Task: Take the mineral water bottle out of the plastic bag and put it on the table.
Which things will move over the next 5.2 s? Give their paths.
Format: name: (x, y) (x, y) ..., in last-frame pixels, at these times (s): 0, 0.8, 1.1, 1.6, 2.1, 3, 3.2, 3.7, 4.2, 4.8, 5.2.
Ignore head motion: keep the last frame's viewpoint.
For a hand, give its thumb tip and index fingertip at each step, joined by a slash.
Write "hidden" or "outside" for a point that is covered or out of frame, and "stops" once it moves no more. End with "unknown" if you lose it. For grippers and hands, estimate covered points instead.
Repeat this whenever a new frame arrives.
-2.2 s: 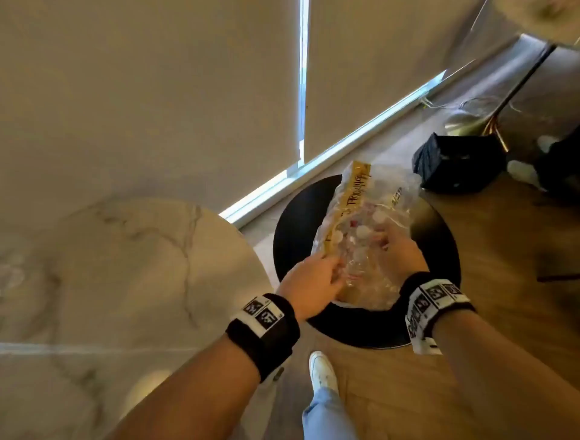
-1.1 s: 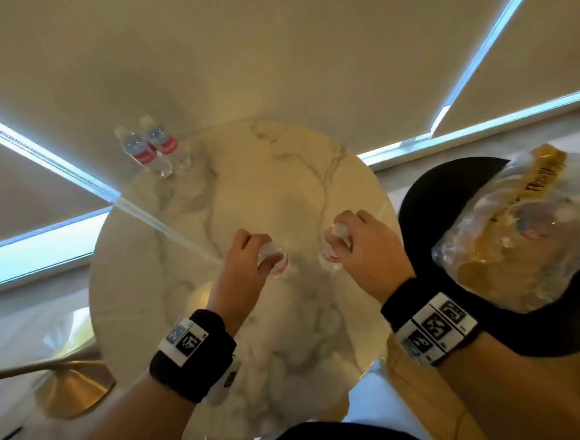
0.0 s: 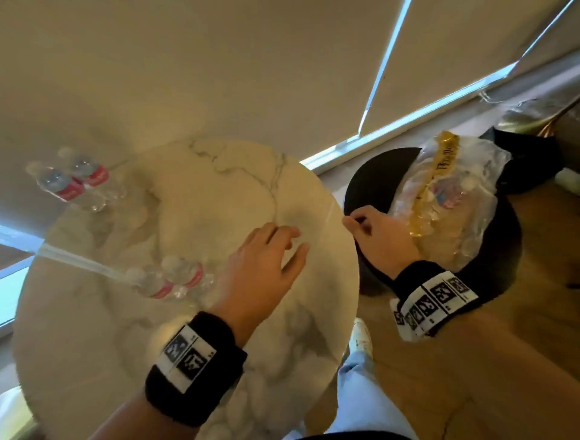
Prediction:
red-label water bottle: hidden hidden hidden (374, 224) (171, 311) (166, 302) stops
red-label water bottle: hidden (453, 197) (455, 208) (417, 201) (212, 292) (202, 289) stops
red-label water bottle: hidden hidden hidden hidden hidden hidden hidden (426, 186) (440, 203) (203, 336) (178, 337)
red-label water bottle: hidden hidden hidden hidden hidden hidden hidden (453, 194) (464, 204) (242, 322) (220, 316)
left hand: (306, 245)/(299, 235) (435, 204)/(430, 194) (438, 209)/(427, 199) (394, 208)/(375, 212) (180, 302)/(157, 305) (412, 216)/(398, 220) (456, 205)/(445, 215) (446, 181)/(433, 185) (464, 205)/(441, 185) (226, 336)/(201, 321) (200, 338)/(174, 331)
right hand: (345, 219)/(352, 217) (446, 192)/(459, 190) (450, 209)/(462, 197) (406, 210)/(414, 186) (194, 311)/(208, 280) (428, 196)/(425, 203) (453, 197)/(449, 199) (450, 191)/(449, 202) (462, 209)/(460, 186) (235, 345)/(238, 315) (206, 345)/(211, 298)

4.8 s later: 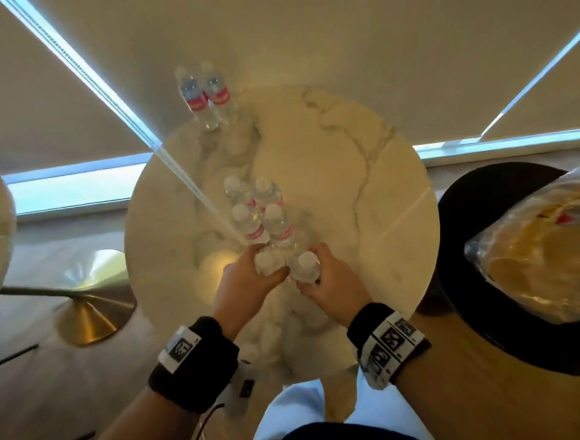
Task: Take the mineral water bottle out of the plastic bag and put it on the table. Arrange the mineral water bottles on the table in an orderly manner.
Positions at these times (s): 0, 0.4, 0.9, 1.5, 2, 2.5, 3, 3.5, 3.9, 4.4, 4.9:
red-label water bottle: (240, 195) (240, 195) (240, 195) (240, 195) (240, 195) (240, 195) (240, 195) (240, 195) (240, 196) (240, 197) (217, 132)
red-label water bottle: (268, 195) (268, 195) (268, 195) (268, 195) (268, 195) (268, 195) (268, 195) (268, 195) (266, 194) (262, 194) (243, 121)
red-label water bottle: (269, 261) (249, 254) (248, 249) stops
red-label water bottle: (304, 266) (286, 253) (281, 251) stops
red-label water bottle: hidden hidden hidden hidden (554, 240) (579, 210) (370, 192) (325, 195) (323, 201) stops
red-label water bottle: hidden hidden hidden hidden hidden outside (420, 193) (347, 195) (346, 199) (344, 203) (343, 208)
left hand: (290, 269)/(272, 248) (268, 261)/(246, 247) (439, 260)/(421, 257) outside (574, 236)/(578, 224) outside (408, 192)/(383, 170) (350, 196)/(311, 172) (252, 165)/(249, 154) (240, 191)/(238, 177) (213, 107)/(212, 107)
right hand: (295, 280)/(305, 257) (269, 270)/(286, 233) (518, 227)/(500, 246) outside outside outside (465, 170)/(461, 154) (348, 192)/(354, 170) (288, 156)/(299, 148) (257, 184)/(260, 174) (234, 94)/(242, 94)

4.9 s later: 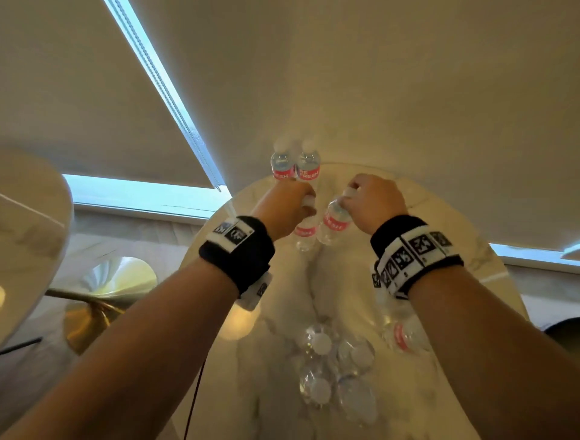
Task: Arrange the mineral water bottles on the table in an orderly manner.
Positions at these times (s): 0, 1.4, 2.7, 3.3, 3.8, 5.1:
red-label water bottle: (305, 225) (333, 174) stops
red-label water bottle: (336, 219) (359, 174) stops
red-label water bottle: (318, 343) (318, 343) (318, 343) (318, 343) (318, 343) (333, 198)
red-label water bottle: (354, 355) (354, 355) (354, 355) (354, 355) (354, 355) (358, 192)
red-label water bottle: (409, 335) (409, 335) (294, 207) (284, 188) (283, 178) (283, 178)
red-label water bottle: (406, 336) (406, 336) (332, 209) (307, 187) (314, 196) (314, 196)
left hand: (314, 206)/(311, 202) (420, 282)/(411, 276) (293, 193)/(284, 190) (283, 174)/(280, 169) (305, 220)/(301, 206) (342, 179)/(341, 173)
right hand: (342, 198)/(349, 198) (431, 274)/(442, 265) (334, 195)/(332, 191) (310, 173)/(301, 167) (326, 247)/(327, 232) (364, 180)/(358, 169)

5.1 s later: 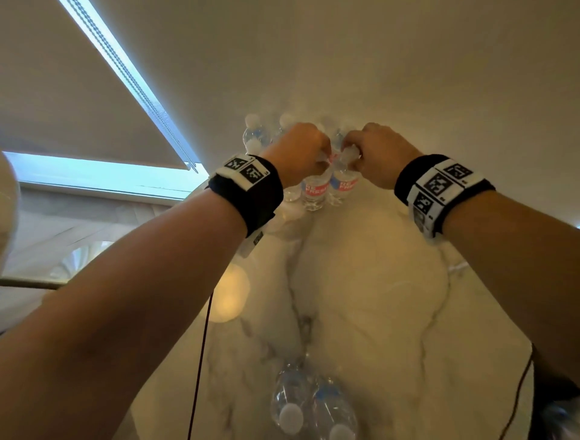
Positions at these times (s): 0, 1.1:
red-label water bottle: (315, 184) (320, 203)
red-label water bottle: (343, 177) (350, 197)
red-label water bottle: (292, 402) (301, 390)
left hand: (325, 162)/(324, 154) (311, 423)/(314, 382)
right hand: (351, 163)/(344, 150) outside/(337, 418)

